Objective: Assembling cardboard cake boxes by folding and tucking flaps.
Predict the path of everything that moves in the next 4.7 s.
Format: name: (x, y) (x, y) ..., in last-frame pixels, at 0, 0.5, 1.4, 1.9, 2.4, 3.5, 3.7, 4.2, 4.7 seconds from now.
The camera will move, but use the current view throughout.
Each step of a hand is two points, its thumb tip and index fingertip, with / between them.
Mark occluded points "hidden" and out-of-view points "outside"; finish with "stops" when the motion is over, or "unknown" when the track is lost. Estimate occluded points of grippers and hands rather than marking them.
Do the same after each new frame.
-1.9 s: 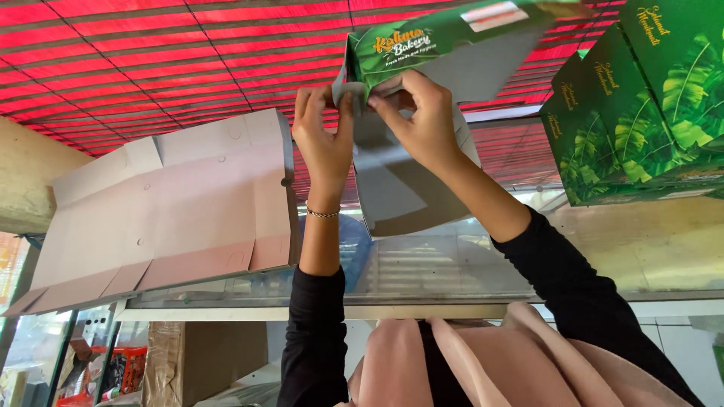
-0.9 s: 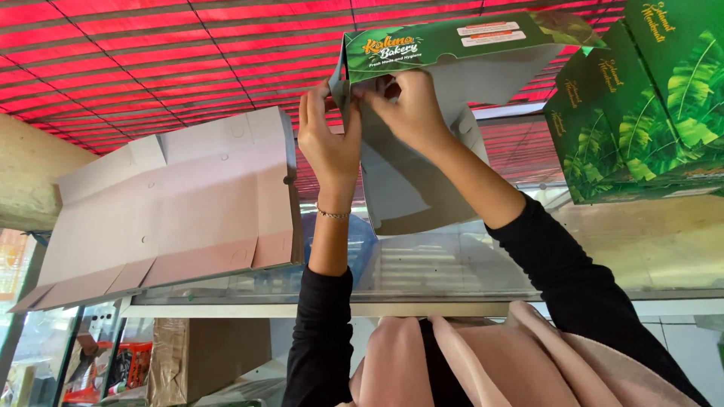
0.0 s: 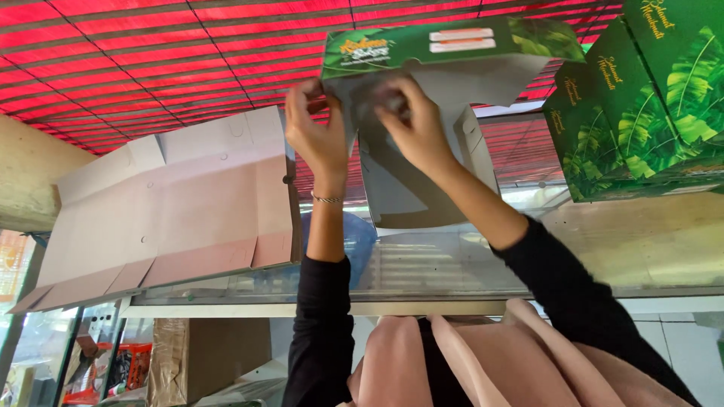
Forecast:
green Kaluna Bakery cake box: (428, 115) (409, 127) (395, 125) (384, 135) (371, 135) (375, 131) (374, 130) (379, 126) (399, 155)
left hand: (330, 93)/(318, 85) (313, 76)/(299, 75) (437, 80)/(437, 69) (403, 109)/(404, 97) (409, 122)/(400, 100) (420, 104)/(413, 94) (425, 101)/(425, 87) (434, 90)/(438, 76) (416, 119)/(414, 103)
right hand: (375, 111)/(383, 94) (490, 76)/(502, 76) (476, 106)/(477, 73) (474, 96)/(481, 85) (442, 114)/(447, 101) (443, 103)/(455, 98) (448, 101)/(464, 87) (455, 94)/(473, 83) (454, 83)/(469, 78)

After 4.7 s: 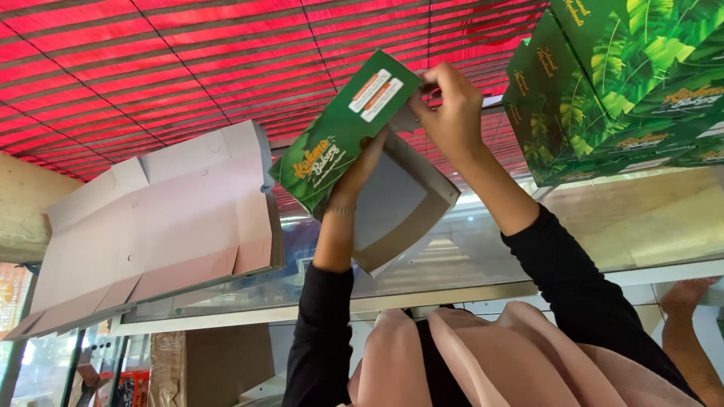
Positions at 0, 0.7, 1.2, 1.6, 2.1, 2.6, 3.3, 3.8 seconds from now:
green Kaluna Bakery cake box: (368, 158) (373, 142) (377, 161) (387, 176) stops
left hand: (383, 123)/(380, 109) (322, 172)/(297, 139) (309, 167)/(304, 133) (313, 205)/(323, 166) (363, 217)/(334, 186) (360, 224)/(332, 193) (357, 225)/(325, 197) (369, 241)/(330, 211)
right hand: (410, 87)/(422, 82) (425, 105)/(433, 73) (433, 128)/(425, 102) (459, 155)/(433, 130) (444, 195)/(440, 165) (443, 199)/(440, 169) (440, 202)/(441, 169) (445, 216)/(454, 186)

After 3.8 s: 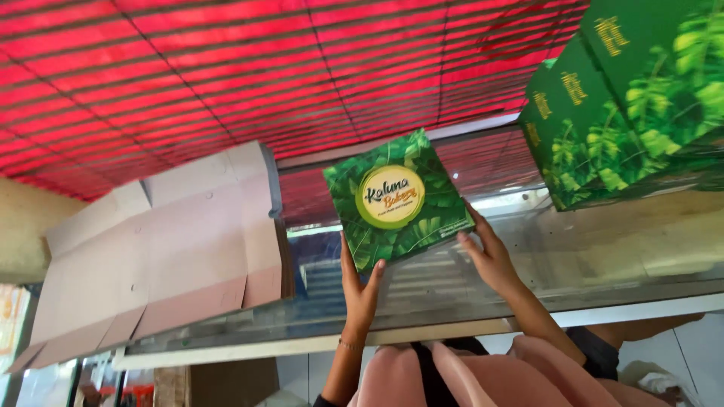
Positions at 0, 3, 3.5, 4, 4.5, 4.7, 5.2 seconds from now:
flat cardboard box blank: (156, 251) (156, 251) (156, 251) (162, 259) (156, 259) (156, 258) (182, 243)
left hand: (383, 262)/(342, 232) (623, 96)/(598, 49) (302, 259)/(286, 245) (287, 271)/(273, 264) (284, 268)/(274, 264) (284, 270)/(274, 267) (287, 270)/(284, 266)
right hand: (460, 234)/(467, 203) outside (336, 227)/(337, 217) (287, 233)/(308, 213) (288, 228)/(300, 219) (287, 227)/(299, 224) (321, 211)/(322, 203)

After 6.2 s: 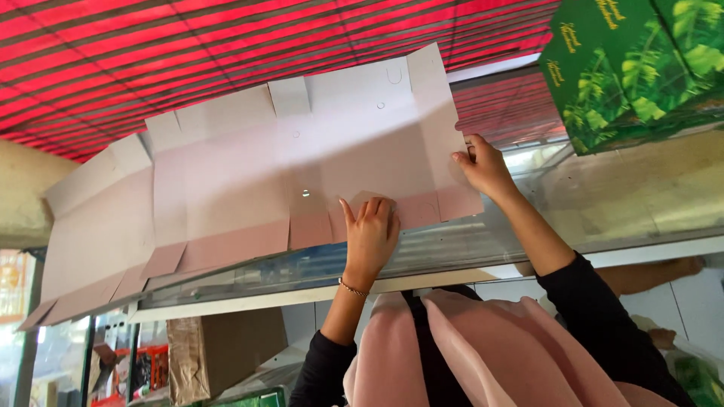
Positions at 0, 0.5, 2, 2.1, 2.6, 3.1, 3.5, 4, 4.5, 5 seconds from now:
flat cardboard box blank: (308, 164) (349, 162) (380, 163) (375, 162) (370, 166) (367, 160) (366, 159) (373, 164) (376, 162) (366, 162)
left hand: (392, 215)/(390, 208) (432, 228)/(428, 208) (435, 237)/(436, 208) (433, 234)/(433, 207) (471, 233)/(469, 201) (494, 233)/(483, 199) (496, 233)/(484, 199) (505, 232)/(489, 200) (505, 232)/(489, 200) (488, 234)/(478, 200)
right hand: (455, 154)/(461, 145) (506, 152)/(514, 141) (549, 195)/(562, 151) (543, 233)/(538, 179) (530, 179)/(532, 165) (519, 180)/(509, 163) (507, 145)/(512, 144) (491, 74)/(478, 46) (488, 115)/(487, 82) (469, 119)/(482, 81)

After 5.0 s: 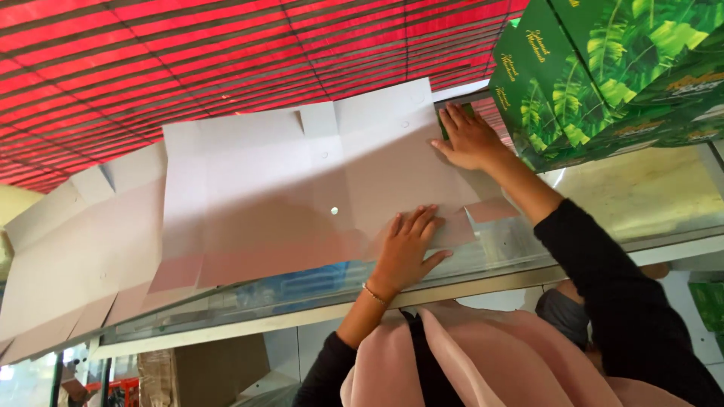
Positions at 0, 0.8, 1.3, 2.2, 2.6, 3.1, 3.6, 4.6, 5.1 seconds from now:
flat cardboard box blank: (326, 184) (324, 187) (317, 190) (315, 195) (318, 192) (322, 192) (322, 186) (325, 185) (326, 181)
left hand: (447, 253)/(438, 220) (342, 142)/(328, 117) (352, 141)/(356, 119) (376, 159)/(364, 129) (391, 186)/(377, 148) (399, 253)/(402, 218) (391, 201)/(376, 197) (415, 210)/(396, 181) (418, 256)/(411, 222)
right hand: (432, 141)/(445, 105) (361, 119)/(359, 83) (377, 141)/(370, 132) (378, 150)/(378, 123) (383, 144)/(382, 120) (430, 255)/(407, 209) (429, 195)/(409, 170) (408, 198)/(409, 160) (412, 196)/(411, 166)

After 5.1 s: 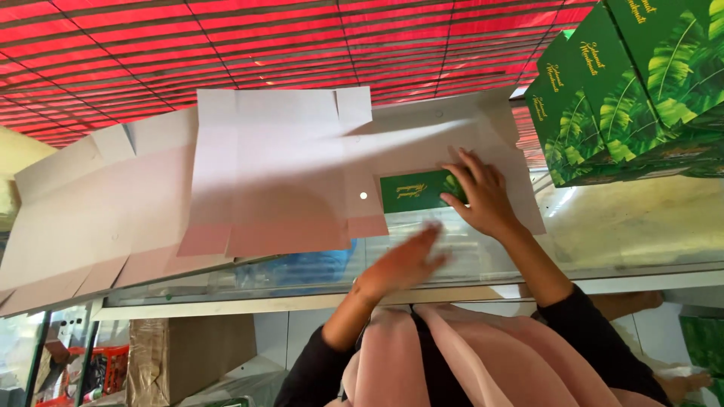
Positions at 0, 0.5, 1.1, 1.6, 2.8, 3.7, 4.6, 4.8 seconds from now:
flat cardboard box blank: (358, 170) (352, 169) (350, 167) (352, 164) (363, 170) (364, 172) (381, 172) (384, 172)
left hand: (446, 257)/(441, 222) (364, 242)/(362, 221) (355, 204)/(342, 175) (356, 224)/(356, 203) (347, 224)/(354, 207) (343, 217)/(354, 195) (299, 185)/(291, 164) (278, 171)/(248, 144)
right hand: (444, 197)/(447, 166) (456, 197)/(459, 200) (371, 237)/(362, 209) (379, 234)/(367, 210) (365, 112)/(351, 88) (337, 157)/(347, 121) (285, 132)/(273, 88) (288, 133)/(273, 90)

